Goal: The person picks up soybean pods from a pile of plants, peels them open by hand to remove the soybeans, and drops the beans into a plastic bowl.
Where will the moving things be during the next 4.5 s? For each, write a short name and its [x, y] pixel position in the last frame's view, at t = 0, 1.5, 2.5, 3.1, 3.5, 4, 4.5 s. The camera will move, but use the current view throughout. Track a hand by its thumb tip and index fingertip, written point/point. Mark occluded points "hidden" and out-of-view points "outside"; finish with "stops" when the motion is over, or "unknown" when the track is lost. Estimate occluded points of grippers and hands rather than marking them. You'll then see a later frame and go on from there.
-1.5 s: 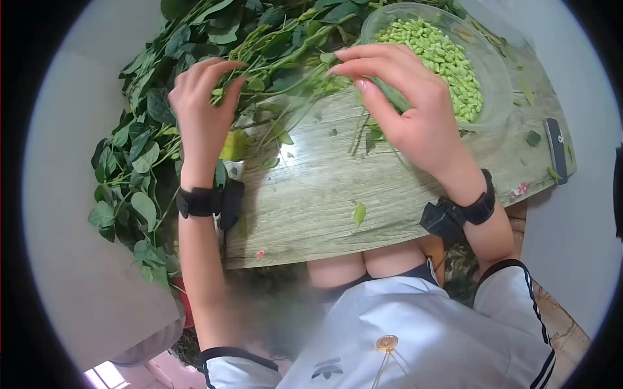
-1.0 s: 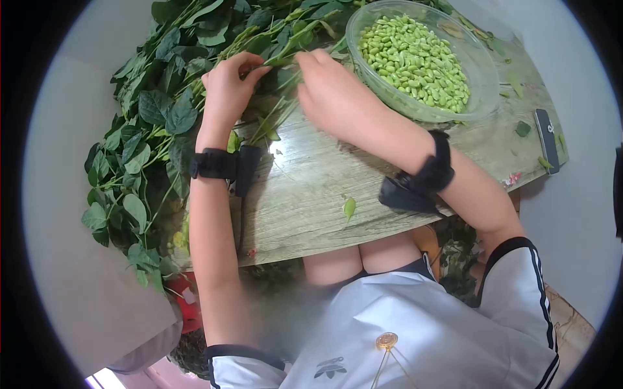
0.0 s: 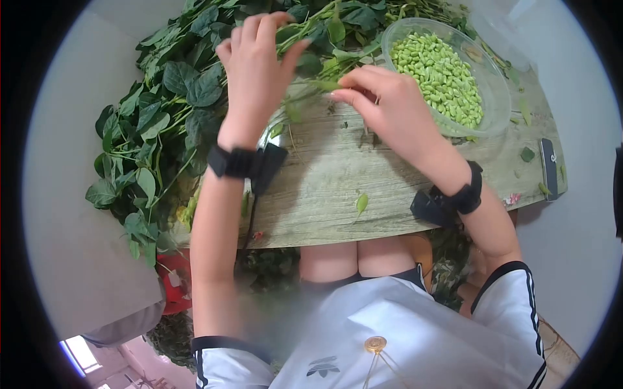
green soybean pod: [326, 86] [355, 96] [349, 113] [349, 121] [347, 124] [352, 92] [325, 140]
left hand: [305, 39]/[286, 21] [321, 97]/[329, 136] [340, 112]/[336, 123] [346, 134]/[331, 136] [358, 146]/[340, 147] [271, 67]/[296, 61] [302, 89]/[355, 92]
right hand: [339, 97]/[348, 87] [353, 113]/[361, 105] [353, 94]/[359, 133] [351, 111]/[349, 137] [349, 108]/[336, 123] [359, 88]/[346, 113] [335, 146]/[331, 142]

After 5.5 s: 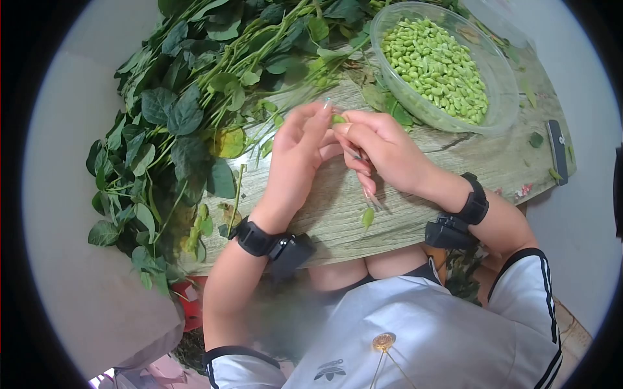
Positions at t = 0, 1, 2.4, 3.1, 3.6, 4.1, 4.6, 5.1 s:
green soybean pod: hidden hidden hidden hidden hidden hidden [260, 71] [337, 111]
leafy soybean stalk: [255, 58] [255, 58] [255, 58] [255, 58] [257, 30] [246, 46] [242, 57] [260, 52]
left hand: [321, 109]/[333, 102] [328, 119]/[332, 140] [478, 308]/[519, 320] [252, 22]/[238, 20] [252, 5]/[241, 10] [263, 43]/[258, 30] [236, 64]/[240, 58] [331, 95]/[349, 124]
right hand: [345, 131]/[349, 151] [344, 128]/[351, 158] [333, 131]/[325, 128] [335, 134]/[321, 131] [337, 120]/[321, 115] [265, 17]/[267, 57] [269, 81]/[289, 113] [360, 105]/[353, 127]

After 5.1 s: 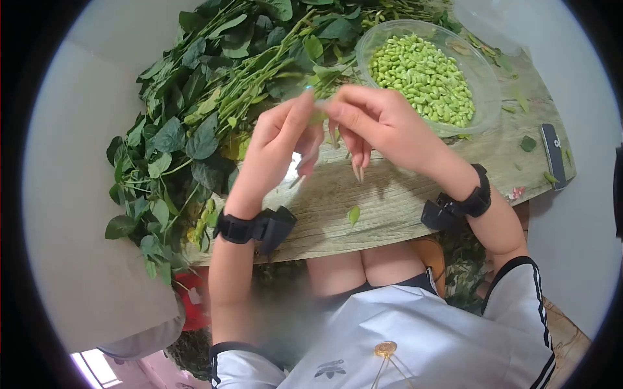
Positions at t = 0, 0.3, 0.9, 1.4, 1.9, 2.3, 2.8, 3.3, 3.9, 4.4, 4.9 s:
green soybean pod: [317, 115] [325, 122] [323, 122] [322, 124] [323, 126] [325, 129] [324, 128] [328, 129] [329, 132] [332, 123] [327, 119]
left hand: [312, 102]/[331, 127] [306, 116]/[337, 127] [306, 114]/[320, 139] [313, 123]/[322, 137] [315, 126]/[326, 139] [319, 131]/[324, 140] [319, 137]/[324, 139] [330, 140]/[328, 143] [322, 140]/[334, 141] [319, 123]/[333, 137] [314, 118]/[327, 135]
right hand: [332, 108]/[332, 128] [323, 130]/[315, 122] [333, 134]/[332, 126] [338, 137]/[330, 121] [343, 140]/[332, 124] [345, 141]/[340, 135] [336, 122]/[342, 152] [337, 118]/[339, 141] [336, 120]/[338, 140] [337, 115]/[332, 125] [340, 118]/[331, 127]

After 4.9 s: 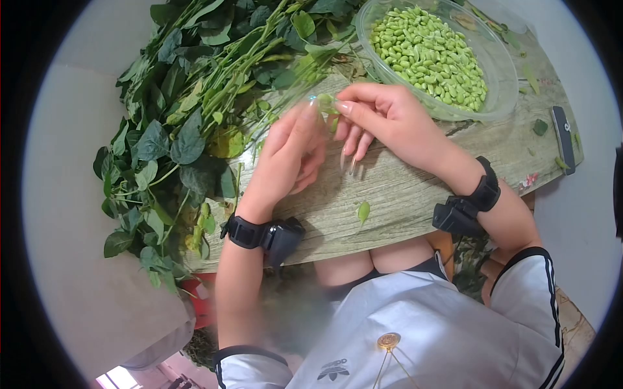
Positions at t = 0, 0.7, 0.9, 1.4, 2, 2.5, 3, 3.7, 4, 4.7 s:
green soybean pod: [327, 107] [321, 121] [323, 117] [328, 167] [332, 161] [325, 154] stops
leafy soybean stalk: [251, 53] [251, 53] [251, 53] [251, 53] [251, 53] [251, 53] [251, 53] [251, 53] [285, 99] [300, 87]
left hand: [311, 107]/[327, 125] [305, 104]/[319, 111] [284, 95]/[303, 102] [363, 91]/[345, 74] [341, 93]/[322, 92] [327, 47]/[323, 75] outside [279, 58]/[279, 42] [299, 115]/[302, 103] [301, 95]/[310, 78]
right hand: [343, 106]/[332, 116] [338, 125]/[341, 123] [344, 117]/[348, 123] [342, 169]/[349, 162] [331, 146]/[347, 145] [329, 146]/[348, 147] [329, 155]/[351, 153] [331, 139]/[346, 138] [323, 122]/[342, 124] [326, 108]/[344, 120]

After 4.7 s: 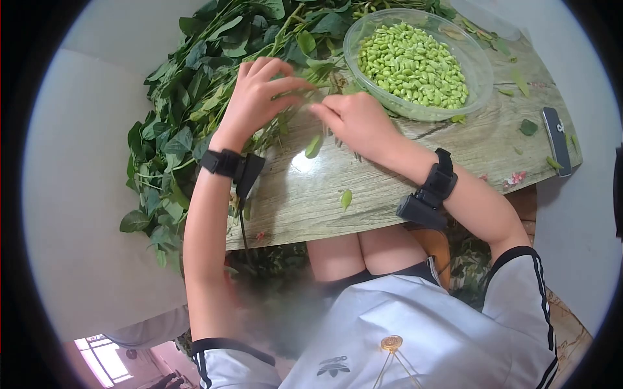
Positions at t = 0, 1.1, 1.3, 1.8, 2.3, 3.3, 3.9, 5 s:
green soybean pod: hidden [303, 112] [306, 118] [303, 118] [321, 110] [311, 121] [312, 121] [319, 122]
leafy soybean stalk: [297, 93] [287, 96] [293, 98] [274, 59] [256, 95] stops
left hand: [297, 100]/[304, 86] [280, 111]/[290, 103] [284, 116]/[295, 108] [280, 60]/[273, 48] [300, 103]/[305, 134] [300, 118]/[317, 129] [298, 115]/[321, 130] [312, 127]/[318, 140]
right hand: [313, 109]/[331, 120] [303, 124]/[319, 124] [304, 128]/[319, 131] [313, 126]/[319, 121] [322, 119]/[329, 110] [321, 132]/[327, 123] [323, 134]/[327, 125] [323, 116]/[329, 125]

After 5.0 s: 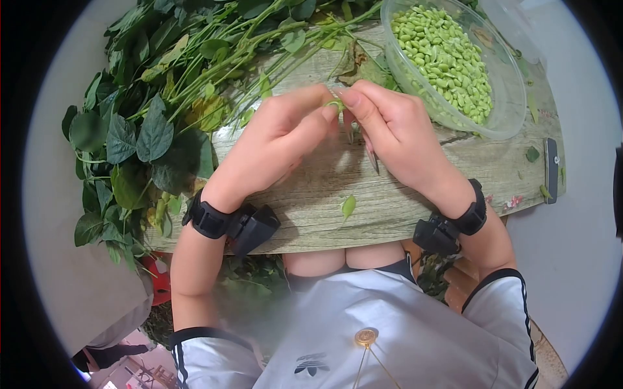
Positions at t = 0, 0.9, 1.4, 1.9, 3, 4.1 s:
green soybean pod: [336, 105] [333, 108] [327, 123] [337, 124] [336, 119] [338, 111]
left hand: [326, 111]/[328, 129] [326, 115]/[308, 146] [312, 103]/[328, 144] [330, 113]/[343, 143] [331, 100]/[343, 138] [329, 104]/[323, 116]
right hand: [347, 99]/[345, 110] [338, 115]/[340, 116] [338, 113]/[354, 121] [342, 111]/[351, 120] [349, 104]/[349, 119] [352, 99]/[342, 77]

